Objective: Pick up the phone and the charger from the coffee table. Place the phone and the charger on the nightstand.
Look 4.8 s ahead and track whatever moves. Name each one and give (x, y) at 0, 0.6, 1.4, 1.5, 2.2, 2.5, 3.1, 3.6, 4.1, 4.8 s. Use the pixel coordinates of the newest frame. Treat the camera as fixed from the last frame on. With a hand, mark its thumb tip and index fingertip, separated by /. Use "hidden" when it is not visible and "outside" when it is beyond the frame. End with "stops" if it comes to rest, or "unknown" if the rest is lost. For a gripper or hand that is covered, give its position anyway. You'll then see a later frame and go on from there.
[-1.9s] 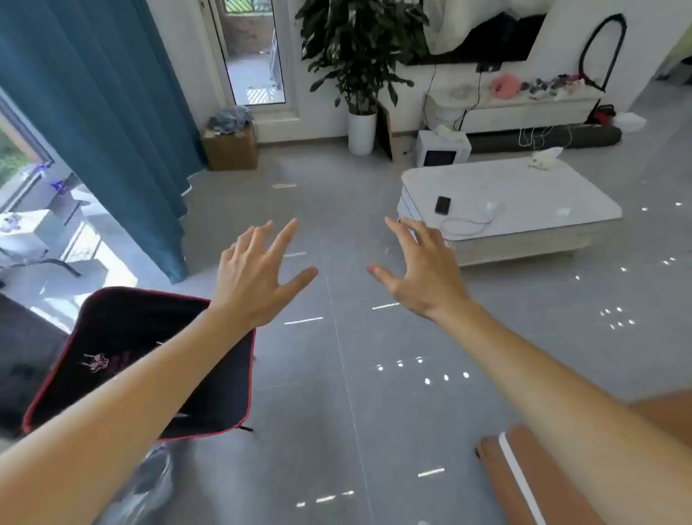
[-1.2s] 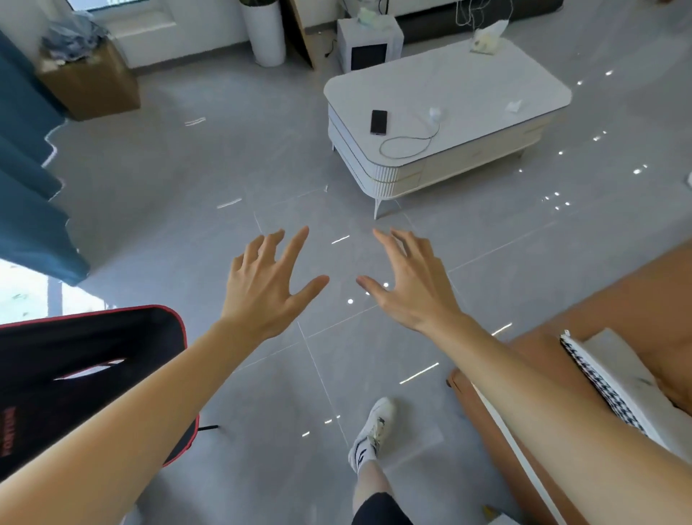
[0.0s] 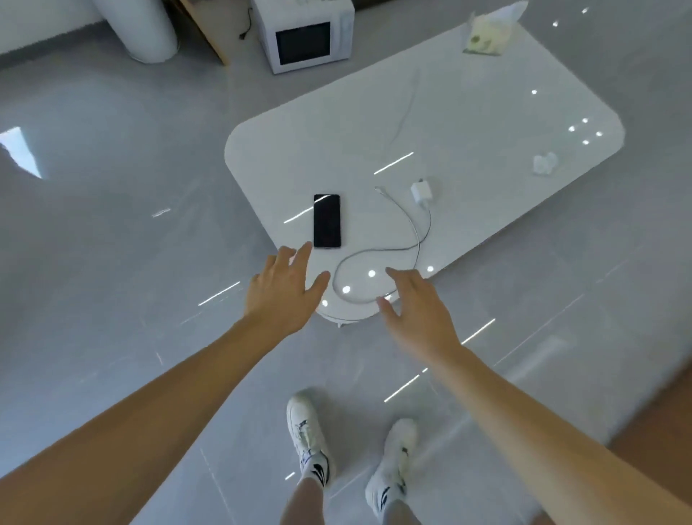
black smartphone: (327, 221) (327, 221) (337, 221) (338, 221) (333, 221) (310, 214) outside hidden hidden hidden
white charger plug: (421, 192) (421, 192) (420, 190) (418, 189) (405, 190) (371, 180) (77, 375) hidden hidden hidden
white charging cable: (368, 275) (368, 275) (374, 278) (374, 279) (377, 275) (380, 262) (285, 507) hidden hidden hidden
left hand: (323, 271)/(306, 241) (345, 207)/(310, 191) (348, 208)/(327, 203) (348, 207)/(327, 202) (348, 201)/(325, 192) (332, 187)/(299, 165) outside unknown
right hand: (382, 297)/(390, 269) (391, 214)/(398, 201) (428, 201)/(432, 192) (426, 201)/(431, 190) (404, 199)/(415, 194) (368, 188)/(380, 184) (25, 480)/(60, 393) unknown

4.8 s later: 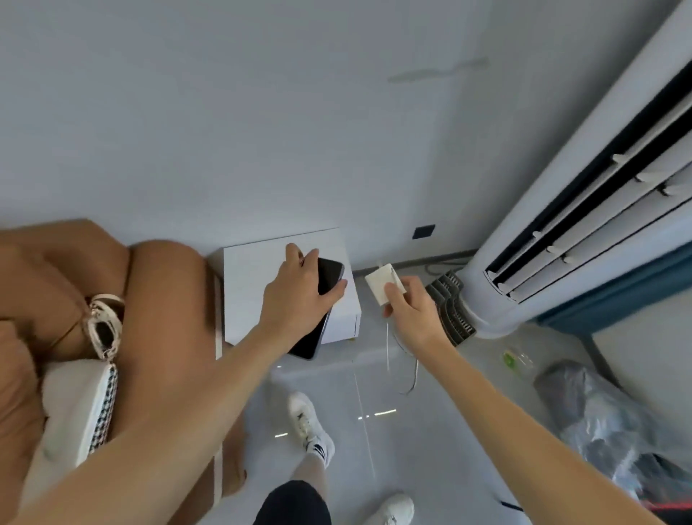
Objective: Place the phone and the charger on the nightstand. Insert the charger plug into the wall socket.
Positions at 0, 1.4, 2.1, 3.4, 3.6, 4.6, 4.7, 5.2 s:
black smartphone: (318, 307) (290, 258) (283, 258) stops
white charger plug: (384, 284) (317, 242) (319, 242) (366, 241) (385, 244) (424, 245) stops
white charging cable: (407, 373) (325, 297) (323, 295) (348, 299) (362, 295) (384, 303) (384, 300) (382, 293)
left hand: (342, 279)/(313, 260) (297, 246)/(281, 240) (303, 246)/(304, 252) (309, 258)/(312, 262) (318, 259)/(319, 262) (373, 241)/(372, 241) stops
right hand: (391, 285)/(390, 288) (321, 242)/(323, 247) (323, 243)/(325, 246) (366, 243)/(369, 244) (384, 246)/(390, 247) (422, 244)/(428, 243) stops

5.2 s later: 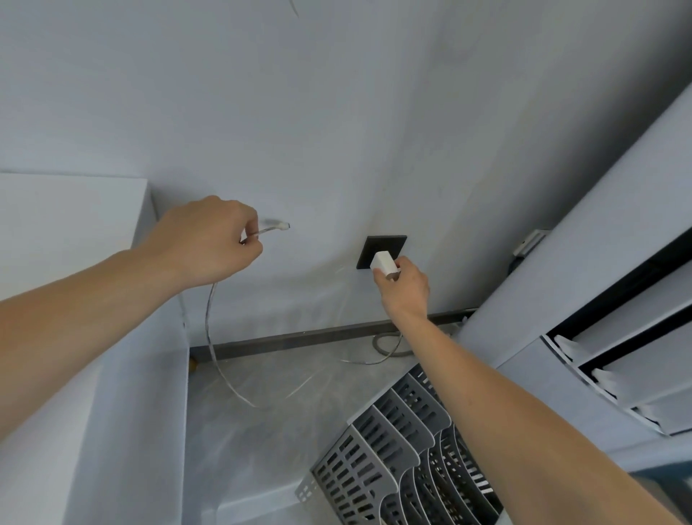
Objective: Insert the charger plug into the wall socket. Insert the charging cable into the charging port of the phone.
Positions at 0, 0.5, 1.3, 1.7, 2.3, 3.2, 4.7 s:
white charger plug: (384, 264) (384, 258) (381, 252) (382, 254) (370, 259) (327, 277) (327, 277)
white charging cable: (274, 405) (270, 387) (268, 389) (274, 385) (268, 391) (173, 441) (206, 437)
left hand: (253, 234)/(254, 240) (256, 229)/(255, 239) (257, 231)/(259, 241) (256, 233)/(256, 240) (258, 227)/(260, 235) outside outside
right hand: (377, 270)/(390, 268) (380, 261)/(391, 265) (378, 254)/(389, 265) (377, 255)/(389, 266) (350, 242)/(349, 252) outside outside

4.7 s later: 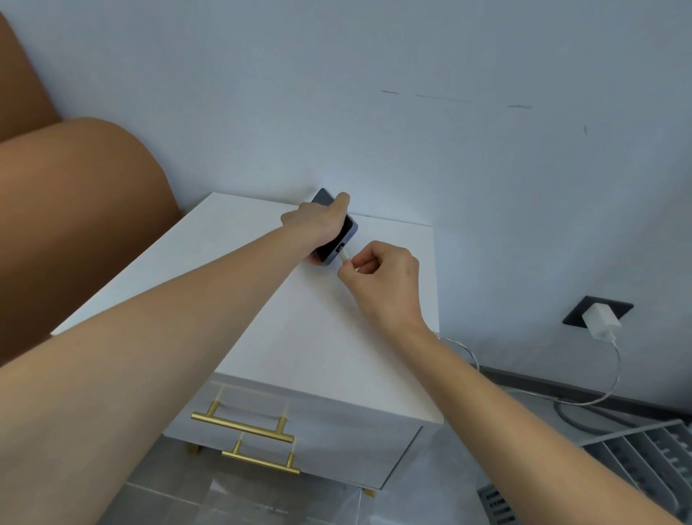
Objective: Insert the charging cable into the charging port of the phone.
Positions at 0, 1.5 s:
black smartphone: (333, 228) (338, 241)
left hand: (343, 195)/(323, 227) (358, 229)/(323, 233)
right hand: (348, 268)/(352, 274) (348, 279)/(361, 300)

